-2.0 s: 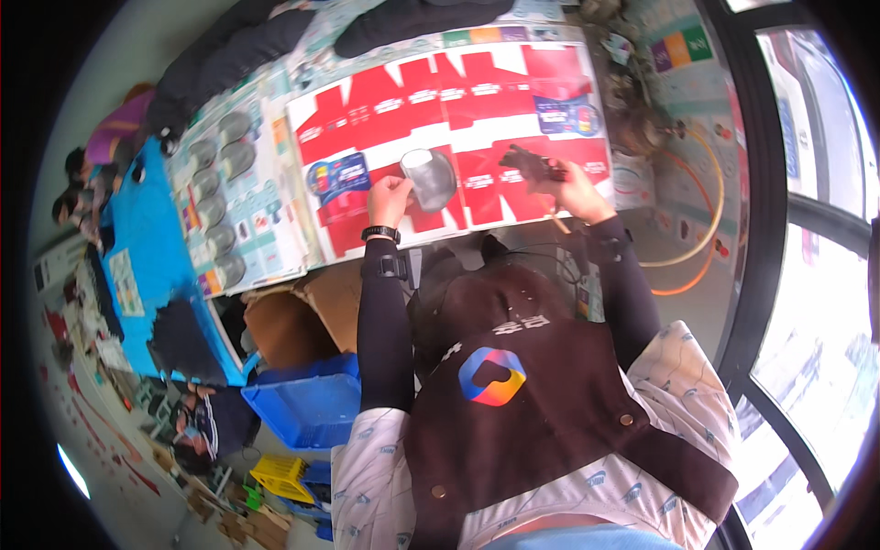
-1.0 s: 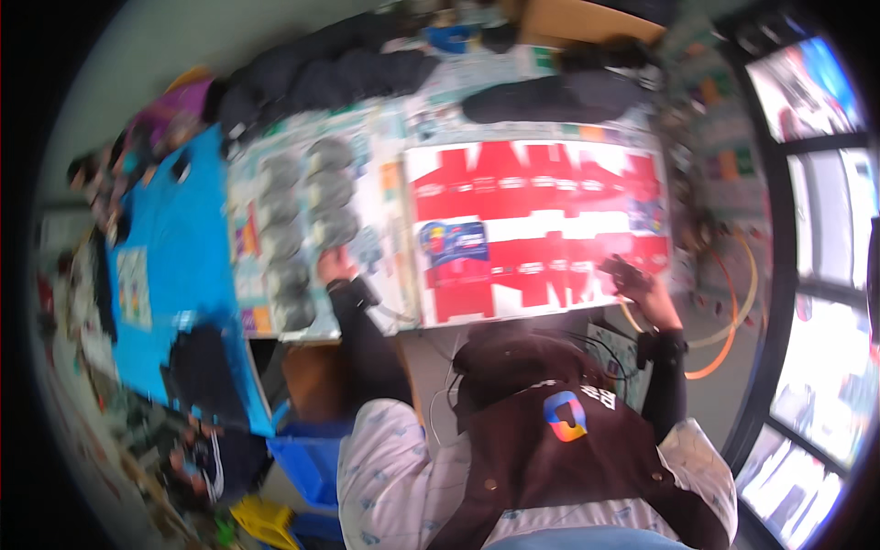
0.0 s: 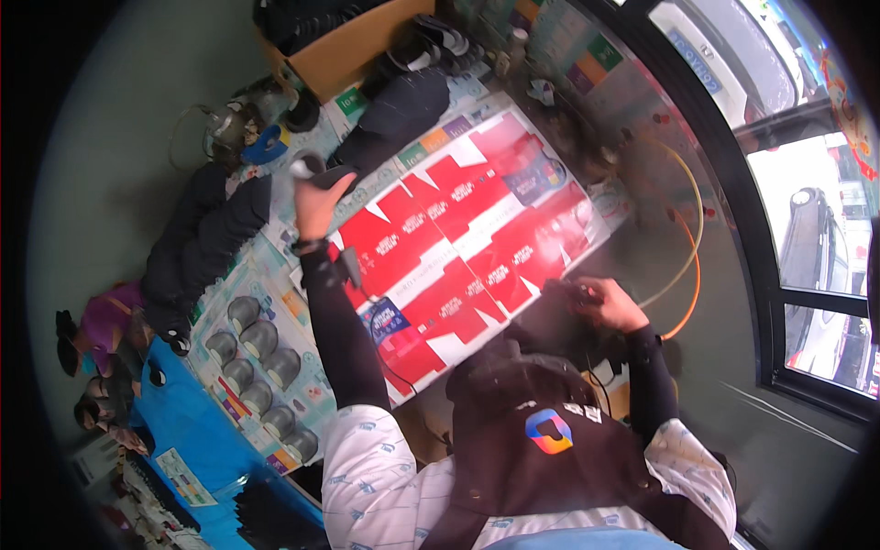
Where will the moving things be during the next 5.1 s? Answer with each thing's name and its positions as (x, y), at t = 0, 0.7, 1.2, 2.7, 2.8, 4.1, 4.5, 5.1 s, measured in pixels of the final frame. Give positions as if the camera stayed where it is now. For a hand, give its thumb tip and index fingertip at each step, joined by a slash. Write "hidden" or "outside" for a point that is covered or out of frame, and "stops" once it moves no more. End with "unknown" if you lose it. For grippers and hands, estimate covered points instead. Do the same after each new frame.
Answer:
spray gun with orange hose: (571, 294) (539, 259) (540, 261) (508, 254) (507, 253) (499, 246) (501, 265) (509, 269)
dark toe cap piece with white patch: (322, 175) (473, 304) (462, 266) (466, 263) stops
left hand: (350, 177)/(327, 163) (465, 314)/(464, 312) (451, 273)/(445, 274) (457, 265)/(448, 267) (458, 265)/(449, 266) (446, 268)/(440, 270) (451, 265)/(444, 267) (459, 261)/(448, 264)
right hand: (577, 309)/(573, 292) (549, 273)/(539, 260) (552, 275)/(544, 264) (514, 254)/(512, 253) (511, 251)/(508, 250) (503, 260)/(495, 247) (511, 272)/(502, 261) (520, 269)/(519, 271)

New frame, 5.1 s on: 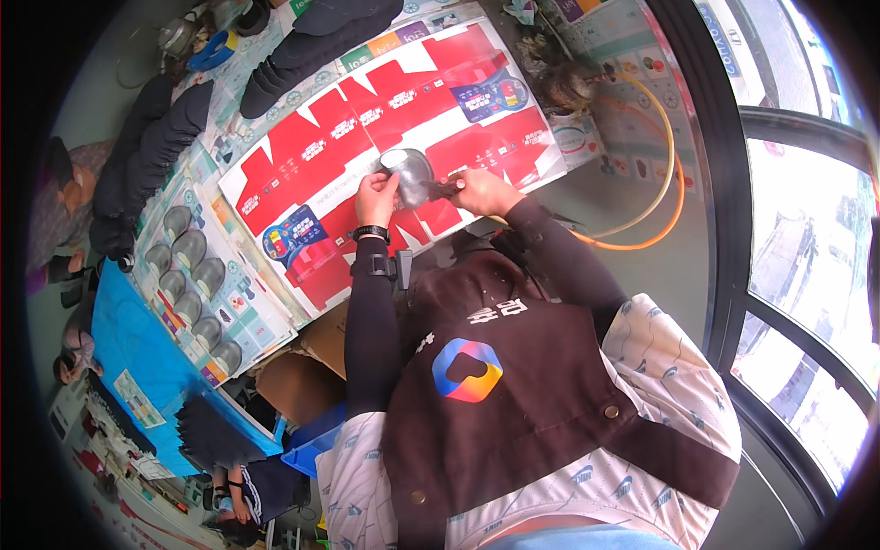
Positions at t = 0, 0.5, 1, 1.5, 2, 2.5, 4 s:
spray gun with orange hose: (443, 190) (448, 185) (423, 161) (410, 165) (404, 174) (415, 176) (479, 144)
dark toe cap piece with white patch: (407, 176) (408, 175) (401, 178) (394, 183) (392, 184) (396, 181) (294, 234)
left hand: (396, 173)/(386, 176) (403, 171)/(389, 174) (377, 183)/(373, 184) (363, 196)/(361, 195) (343, 198)/(343, 196) (357, 186)/(356, 190) (289, 253)/(291, 252)
right hand: (453, 192)/(454, 194) (459, 188)/(459, 189) (425, 172)/(426, 169) (417, 175)/(418, 172) (415, 184)/(411, 177) (411, 180)/(412, 176) (488, 162)/(475, 152)

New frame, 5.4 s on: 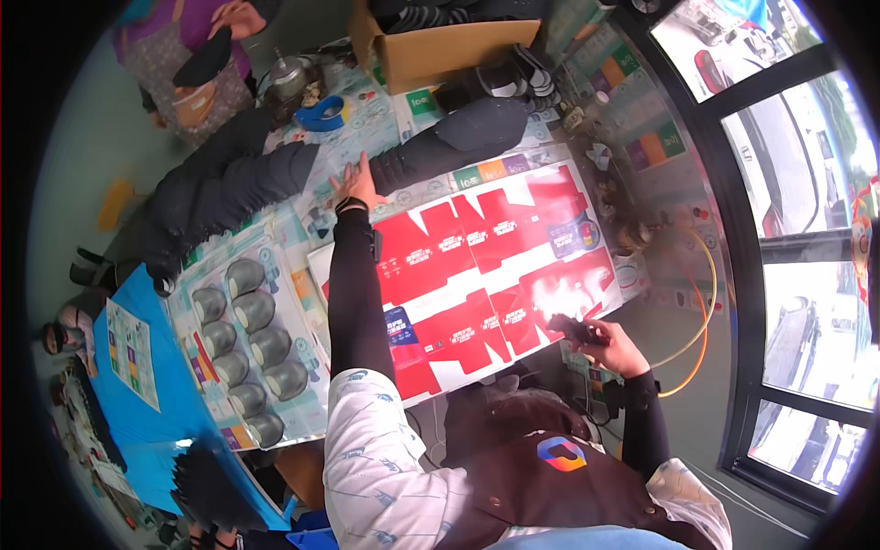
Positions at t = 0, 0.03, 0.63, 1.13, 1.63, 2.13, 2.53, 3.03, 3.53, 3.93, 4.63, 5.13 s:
spray gun with orange hose: (577, 331) (582, 335) (554, 297) (480, 269) (452, 263) (447, 263) (453, 268) (459, 261) (468, 273) (458, 264) (460, 288) (469, 266)
dark toe cap piece with white patch: hidden hidden (391, 287) (419, 276) stops
left hand: (385, 199)/(363, 150) (383, 197)/(363, 151) (359, 284)/(371, 273) (408, 271)/(392, 256) (412, 278)/(400, 276) (406, 275)/(399, 275) (407, 276)/(400, 276) (407, 274)/(402, 274) (408, 273)/(405, 274) (404, 273)/(402, 275) (406, 275)/(402, 275) (417, 273)/(407, 274)
right hand: (579, 342)/(576, 324) (582, 348)/(579, 329) (551, 312)/(546, 297) (487, 287)/(481, 274) (456, 274)/(453, 266) (452, 270)/(452, 265) (454, 274)/(455, 266) (461, 268)/(464, 266) (473, 276)/(472, 274) (462, 274)/(458, 263) (468, 294)/(468, 291) (479, 272)/(476, 268)

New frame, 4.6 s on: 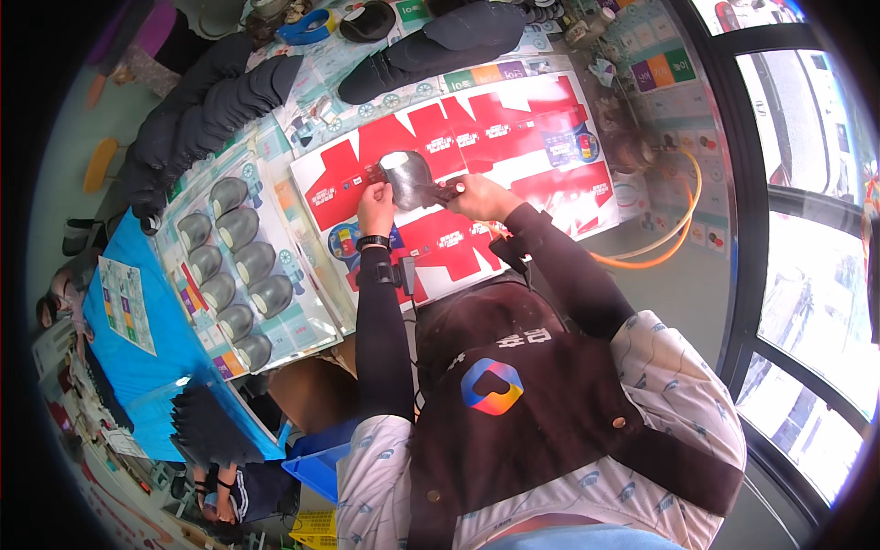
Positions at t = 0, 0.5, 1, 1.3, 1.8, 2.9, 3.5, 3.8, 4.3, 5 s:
spray gun with orange hose: (444, 191) (454, 169) (445, 173) (426, 161) (421, 162) (428, 169) (432, 177) (444, 184) (507, 165) (531, 200)
dark toe cap piece with white patch: (406, 179) (407, 180) (404, 179) (401, 180) (399, 182) (400, 180) (402, 180) (403, 176) (325, 284) (302, 302)
left hand: (389, 183)/(385, 184) (401, 180)/(391, 181) (385, 182)/(380, 184) (372, 186)/(370, 187) (368, 190)/(368, 193) (365, 184)/(369, 186) (373, 184)/(368, 187) (375, 182)/(369, 187) (323, 303)/(320, 303) (319, 318)/(315, 317)
right hand: (452, 197)/(453, 196) (464, 174)/(461, 171) (445, 186)/(445, 190) (431, 174)/(433, 180) (426, 178)/(429, 186) (433, 182)/(434, 180) (436, 186)/(438, 188) (447, 188)/(450, 190) (516, 176)/(504, 167) (537, 215)/(531, 201)

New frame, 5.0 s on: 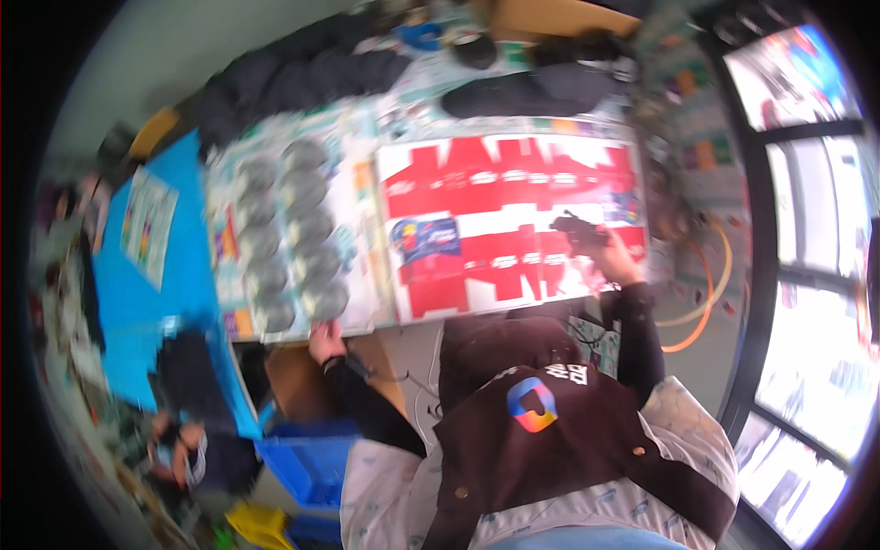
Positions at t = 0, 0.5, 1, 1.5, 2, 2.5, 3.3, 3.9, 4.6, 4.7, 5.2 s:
spray gun with orange hose: (580, 234) (591, 254) (637, 283) (613, 250) (621, 249) stops
dark toe cap piece with white patch: (325, 298) (310, 317) stops
printed sheet holding rows of toe caps: (289, 236) (289, 236) (289, 236) (289, 236) (289, 236) (289, 236) (257, 261) (252, 259) (228, 283) (220, 289) (192, 304)
left hand: (334, 320)/(328, 319) (426, 175)/(387, 147) (458, 221)/(460, 244) (379, 388)/(387, 395) (323, 395)/(324, 393) (260, 340)/(259, 336) (245, 326)/(248, 328) (247, 325)/(248, 318) (249, 353)/(247, 347) (247, 359)/(245, 353) (238, 371)/(236, 364)
right hand: (579, 250)/(575, 238) (589, 270)/(587, 248) (636, 294)/(637, 286) (615, 261)/(619, 248) (476, 279)/(466, 279) (367, 301)/(372, 295) (354, 292)/(360, 283) (356, 292)/(360, 279) (351, 288)/(347, 279) (344, 288)/(340, 280) (307, 279)/(302, 271)

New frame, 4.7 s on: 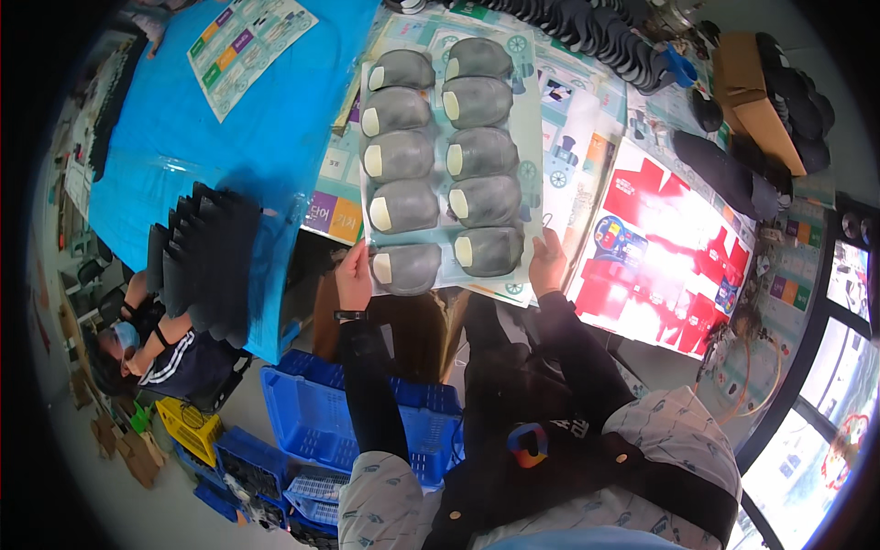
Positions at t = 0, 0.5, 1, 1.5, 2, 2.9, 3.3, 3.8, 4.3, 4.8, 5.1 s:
spray gun with orange hose: (718, 334) (718, 334) (718, 334) (718, 334) (718, 334) (718, 334) (718, 334) (720, 341) (715, 334) (727, 334) (723, 307)
printed sheet holding rows of toe caps: (445, 153) (383, 141) (302, 123) (264, 107) (270, 104) (676, 227) stops
dark toe cap piece with white patch: hidden hidden hidden hidden hidden hidden hidden (694, 276) (604, 348) (650, 246) (657, 221)
left hand: (365, 250)/(363, 240) (341, 257)/(341, 246) (310, 234)/(310, 224) (288, 191)/(291, 183) (298, 195)/(294, 190) (736, 259)/(747, 205) (744, 201)/(762, 161) (702, 270)/(695, 260) (604, 352)/(598, 343) (653, 237)/(630, 237) (659, 216)/(642, 212)
right hand: (538, 241)/(541, 231) (512, 208)/(514, 197) (439, 119)/(439, 107) (356, 51)/(349, 41) (382, 77)/(384, 54) (683, 433)/(685, 425) (680, 430)/(679, 426) (704, 363)/(717, 354) (708, 346)/(718, 336) (725, 347)/(726, 329) (720, 323)/(720, 313)

